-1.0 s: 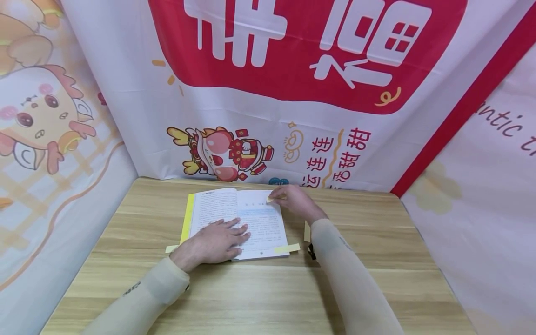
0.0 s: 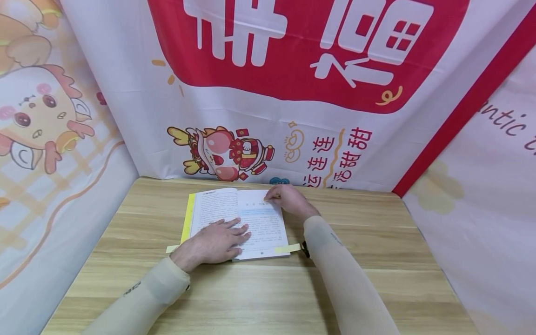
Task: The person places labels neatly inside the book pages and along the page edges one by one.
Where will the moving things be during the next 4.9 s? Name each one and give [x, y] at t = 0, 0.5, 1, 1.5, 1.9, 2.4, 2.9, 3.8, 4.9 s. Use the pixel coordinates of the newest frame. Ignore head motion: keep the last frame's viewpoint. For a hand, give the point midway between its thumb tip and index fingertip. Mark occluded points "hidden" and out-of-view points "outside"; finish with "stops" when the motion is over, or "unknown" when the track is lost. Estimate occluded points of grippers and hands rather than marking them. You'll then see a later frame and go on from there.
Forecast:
right hand: [263, 200] [263, 201] [263, 204] [268, 204] [281, 203] [290, 208] [289, 214] [303, 235] [308, 233]

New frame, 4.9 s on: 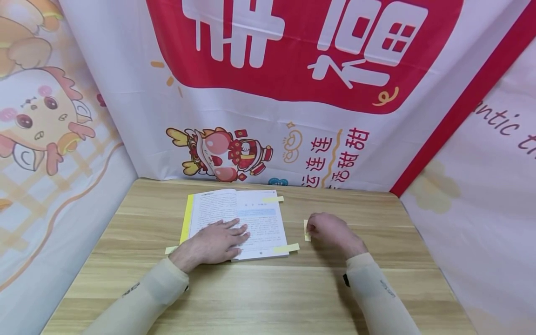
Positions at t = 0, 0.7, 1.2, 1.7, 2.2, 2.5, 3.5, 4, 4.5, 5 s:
yellow sticky label: hidden hidden hidden hidden hidden hidden [301, 216] [290, 209] [280, 206] [274, 205]
right hand: [307, 233] [302, 224] [301, 223] [302, 224] [305, 221] [304, 219] [298, 217] [286, 210] [278, 206] [271, 206]

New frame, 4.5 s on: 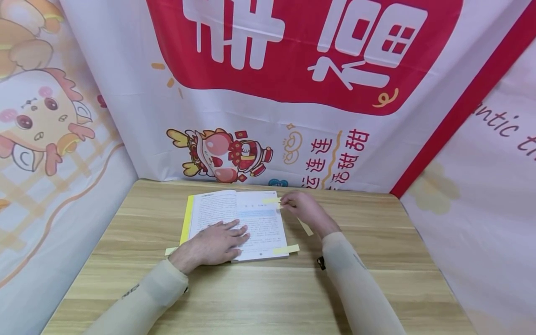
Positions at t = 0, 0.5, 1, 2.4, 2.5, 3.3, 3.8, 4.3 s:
yellow sticky label: [281, 207] [274, 206] [271, 206] [269, 206] [269, 206] [272, 205] stops
right hand: [278, 207] [272, 207] [267, 208] [266, 208] [266, 209] [275, 211] stops

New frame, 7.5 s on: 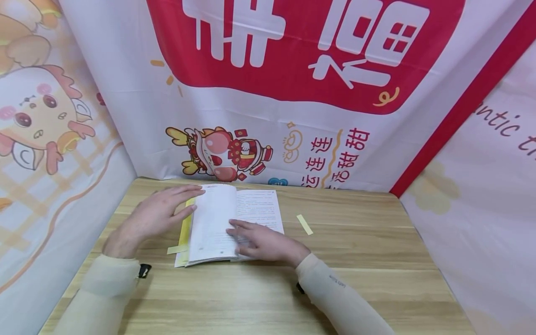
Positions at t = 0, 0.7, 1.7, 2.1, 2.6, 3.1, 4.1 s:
left hand: [197, 200] [219, 223] [227, 228] [232, 233] [229, 235] unknown
right hand: [227, 240] [228, 242] [261, 224] [276, 223] [290, 227] [302, 228] [304, 226]

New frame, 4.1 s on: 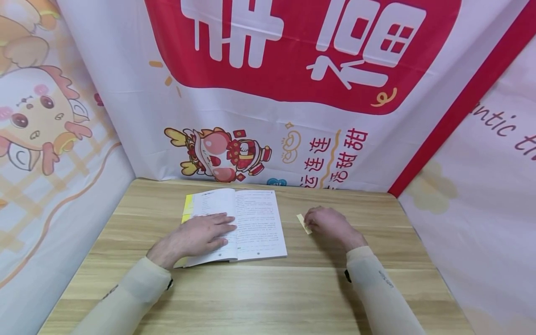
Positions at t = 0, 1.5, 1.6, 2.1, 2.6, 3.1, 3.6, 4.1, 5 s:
yellow sticky label: hidden hidden hidden [303, 217] [300, 219] [293, 221] [292, 229] [287, 235] [282, 247]
right hand: [303, 226] [300, 219] [299, 220] [303, 219] [298, 216] [290, 223] [289, 229] [284, 237] [277, 248]

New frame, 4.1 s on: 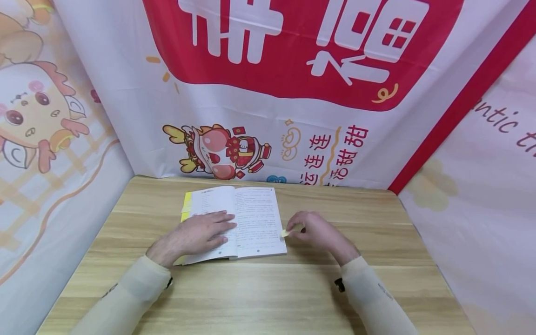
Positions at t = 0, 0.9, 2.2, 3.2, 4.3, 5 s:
yellow sticky label: [287, 233] [282, 245] [277, 247] hidden [271, 249] [271, 249]
left hand: [228, 233] [228, 233] [228, 233] [208, 246] [189, 235] [195, 229]
right hand: [284, 235] [277, 246] [276, 251] [278, 251] [270, 249] [268, 238]

